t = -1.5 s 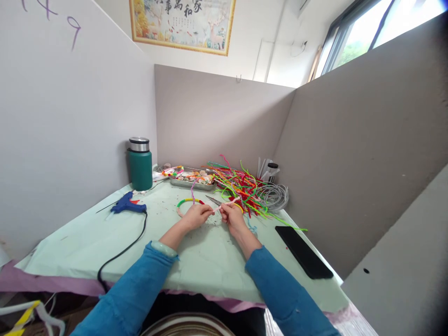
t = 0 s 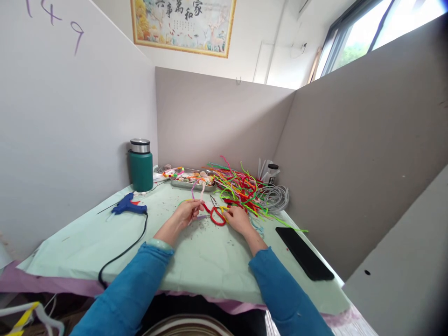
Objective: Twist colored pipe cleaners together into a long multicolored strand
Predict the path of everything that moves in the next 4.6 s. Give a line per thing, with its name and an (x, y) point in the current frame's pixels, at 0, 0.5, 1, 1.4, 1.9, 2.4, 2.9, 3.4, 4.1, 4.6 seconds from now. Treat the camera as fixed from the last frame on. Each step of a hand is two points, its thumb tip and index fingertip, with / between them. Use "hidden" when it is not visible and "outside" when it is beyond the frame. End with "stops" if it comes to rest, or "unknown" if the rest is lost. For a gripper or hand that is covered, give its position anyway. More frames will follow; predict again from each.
pale pink pipe cleaner: (201, 198) (202, 200) (205, 201) (207, 200) (205, 195) (210, 195) (212, 197) (209, 201) (193, 197) (199, 207)
red handled scissors: (234, 203) (234, 203) (237, 207) (251, 196) (232, 209) (220, 217) (218, 217) (218, 216) (246, 216) (248, 219)
right hand: (225, 212)/(226, 218) (237, 210)/(238, 210) (245, 214)/(242, 211) (248, 199)/(248, 198) (228, 211)/(227, 197) (212, 221)/(215, 210) (212, 217)/(214, 213) (211, 216)/(214, 217) (246, 212)/(248, 205) (207, 213)/(206, 215)

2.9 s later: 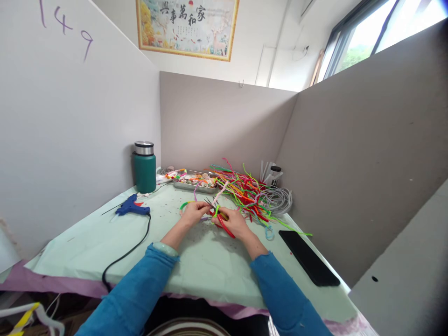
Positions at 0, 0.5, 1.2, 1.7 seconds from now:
pale pink pipe cleaner: (214, 199) (212, 203) (196, 199) (202, 209)
red handled scissors: (221, 219) (220, 218) (249, 218) (251, 221)
left hand: (210, 208)/(211, 210) (210, 206)/(211, 210) (205, 200)/(203, 202) (203, 197)/(202, 202)
right hand: (214, 219)/(217, 216) (213, 219)/(217, 219) (249, 214)/(250, 208) (209, 215)/(209, 217)

